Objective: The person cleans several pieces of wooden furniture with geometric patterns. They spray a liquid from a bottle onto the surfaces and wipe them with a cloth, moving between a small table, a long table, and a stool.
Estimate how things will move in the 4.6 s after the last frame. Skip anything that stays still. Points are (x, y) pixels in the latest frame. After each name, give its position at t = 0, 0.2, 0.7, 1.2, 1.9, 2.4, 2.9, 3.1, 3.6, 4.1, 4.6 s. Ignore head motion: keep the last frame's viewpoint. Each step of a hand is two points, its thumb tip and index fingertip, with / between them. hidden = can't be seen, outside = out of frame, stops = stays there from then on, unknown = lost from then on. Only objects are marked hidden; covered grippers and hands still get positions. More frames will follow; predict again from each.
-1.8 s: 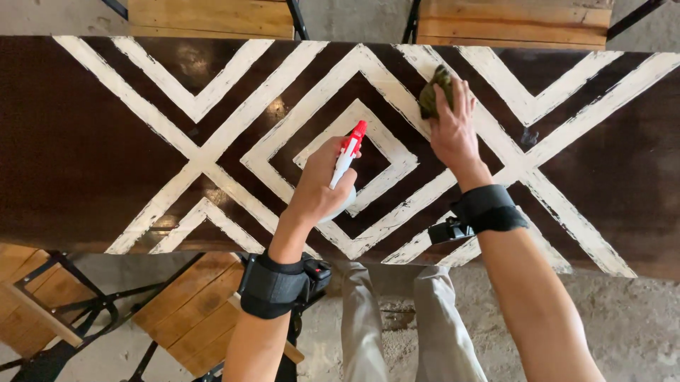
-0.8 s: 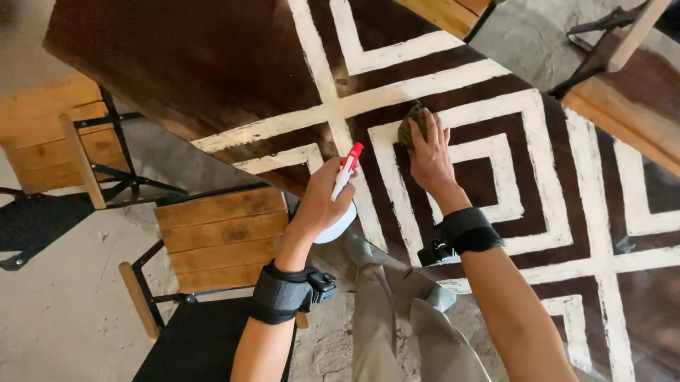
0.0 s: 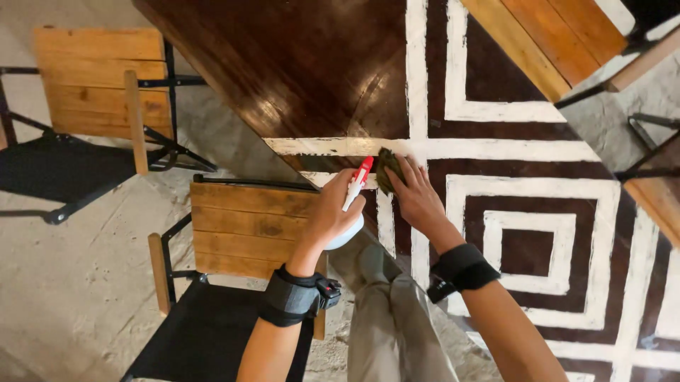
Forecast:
white spray bottle with red nozzle: (348, 208) (353, 210) (317, 166) (283, 159) (300, 161) (302, 163) (350, 253) (359, 281) outside outside outside
olive green cloth: (389, 170) (423, 177) (424, 88) (326, 93) (402, 126) (366, 104) (398, 210) (432, 244) (442, 357) outside outside
left hand: (360, 196)/(360, 178) (363, 198)/(363, 185) (323, 158)/(325, 140) (287, 152)/(288, 132) (306, 154)/(307, 136) (303, 156)/(308, 140) (360, 236)/(361, 215) (375, 264)/(376, 243) (334, 377)/(346, 363) outside outside
right hand: (402, 193)/(389, 168) (443, 197)/(421, 172) (428, 116)/(423, 82) (340, 113)/(322, 85) (411, 144)/(397, 123) (380, 124)/(364, 97) (417, 231)/(396, 207) (436, 261)/(434, 235) (433, 366)/(457, 333) outside outside

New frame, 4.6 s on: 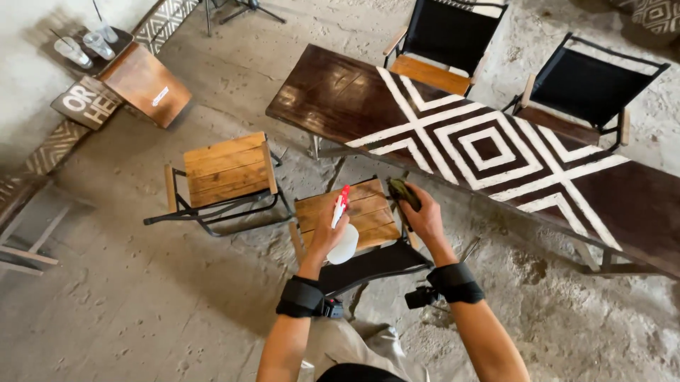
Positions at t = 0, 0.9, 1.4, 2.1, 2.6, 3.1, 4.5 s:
white spray bottle with red nozzle: (341, 227) (173, 184) (75, 135) (42, 64) outside outside outside
olive green cloth: (404, 195) (233, 153) (144, 105) (79, 45) outside outside outside
left hand: (343, 214)/(344, 201) (179, 176)/(184, 166) (81, 127)/(88, 120) (47, 56)/(57, 50) outside outside outside
right hand: (402, 203)/(407, 183) (229, 156)/(239, 142) (142, 108)/(152, 95) (77, 50)/(85, 35) outside outside outside

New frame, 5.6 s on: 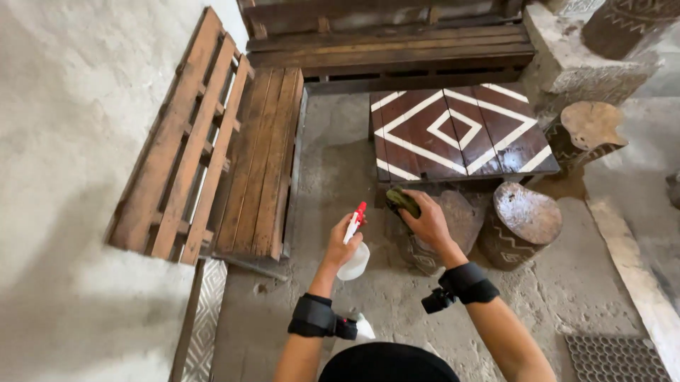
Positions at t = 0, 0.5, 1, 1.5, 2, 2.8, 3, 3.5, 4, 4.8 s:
white spray bottle with red nozzle: (354, 244) (357, 165) (371, 119) (370, 107) (368, 104) (362, 99) (362, 103) (367, 103) (364, 105) (372, 115)
olive green cloth: (403, 203) (405, 129) (405, 90) (396, 101) (402, 102) (393, 95) (375, 91) (398, 106) (399, 95) (413, 120)
left hand: (359, 233)/(364, 217) (362, 158)/(367, 146) (374, 115)/(378, 108) (371, 104)/(374, 100) (369, 103)/(371, 100) (363, 99)/(366, 96) (362, 102)/(365, 100) (369, 103)/(370, 101) (365, 104)/(367, 103) (374, 114)/(375, 113)
right hand: (402, 207)/(405, 187) (404, 136)/(410, 120) (405, 95)/(408, 84) (396, 104)/(400, 97) (401, 105)/(404, 99) (392, 98)/(391, 90) (372, 96)/(372, 87) (400, 110)/(395, 104) (397, 99)/(397, 91) (415, 125)/(411, 117)

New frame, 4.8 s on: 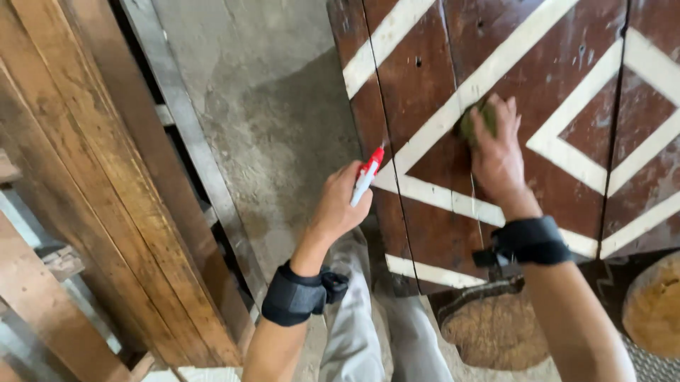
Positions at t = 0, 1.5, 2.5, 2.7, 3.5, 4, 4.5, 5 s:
white spray bottle with red nozzle: (359, 191) (364, 238) (358, 236) (378, 260) (362, 307) (376, 320) (377, 346) (401, 350)
olive green cloth: (478, 122) (473, 139) (400, 211) (463, 223) (394, 231) (472, 211) (401, 283) (489, 226)
left hand: (364, 185)/(365, 172) (371, 233)/(373, 213) (363, 234)/(368, 217) (382, 256)/(385, 238) (368, 301)/(367, 283) (381, 314)/(381, 300) (381, 343)/(380, 328) (405, 347)/(406, 335)
right hand: (482, 142)/(472, 111) (461, 158)/(473, 121) (408, 230)/(388, 213) (465, 239)/(451, 220) (395, 249)/(380, 234) (470, 224)/(466, 203) (411, 298)/(390, 286) (481, 237)/(489, 217)

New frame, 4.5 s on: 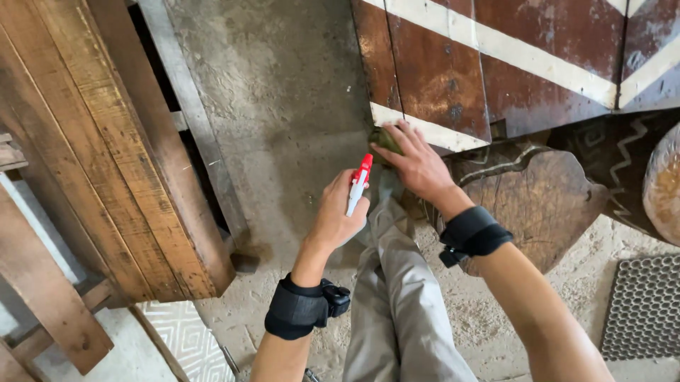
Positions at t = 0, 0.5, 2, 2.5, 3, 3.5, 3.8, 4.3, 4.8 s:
white spray bottle with red nozzle: (356, 198) (385, 206) (540, 93) (502, 42) (555, 114) (526, 112) (503, 90) (489, 34) outside
olive green cloth: (386, 143) (486, 74) (602, 48) (520, 0) (587, 95) (513, 87) (491, 34) outside (580, 7)
left hand: (361, 194)/(359, 176) (389, 202)/(391, 187) (555, 80)/(555, 66) (514, 36)/(517, 9) (565, 112)/(568, 90) (533, 107)/(535, 89) (510, 85)/(514, 61) (501, 29)/(506, 8) outside
right hand: (397, 164)/(373, 146) (478, 93)/(486, 60) (581, 76)/(608, 33) (519, 16)/outside (583, 114)/(577, 85) (510, 109)/(506, 76) (492, 59)/(477, 27) outside (557, 35)/outside

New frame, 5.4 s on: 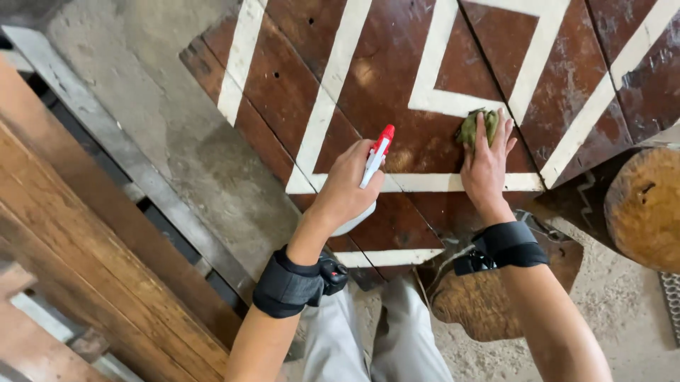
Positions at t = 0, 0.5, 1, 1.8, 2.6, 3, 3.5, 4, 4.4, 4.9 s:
white spray bottle with red nozzle: (365, 183) (306, 92) (231, 21) (238, 70) (244, 90) (332, 152) (335, 207) (260, 224) (215, 181) (187, 163)
olive green cloth: (479, 128) (489, 109) outside (321, 35) (318, 38) (480, 83) (426, 69) (282, 145) (254, 62) (249, 23)
left hand: (378, 168)/(377, 155) (318, 80)/(319, 63) (238, 21)/outside (246, 68)/(255, 46) (249, 87)/(263, 65) (337, 150)/(348, 132) (338, 203)/(346, 181) (263, 216)/(265, 196) (219, 177)/(222, 157) (192, 162)/(194, 144)
right hand: (467, 149)/(478, 115) (468, 122)/(494, 93) outside (334, 56)/(315, 33) (333, 62)/(313, 25) (470, 109)/(478, 71) (414, 93)/(425, 56) (297, 166)/(272, 142) (268, 85)/(242, 54) (262, 46)/(238, 7)

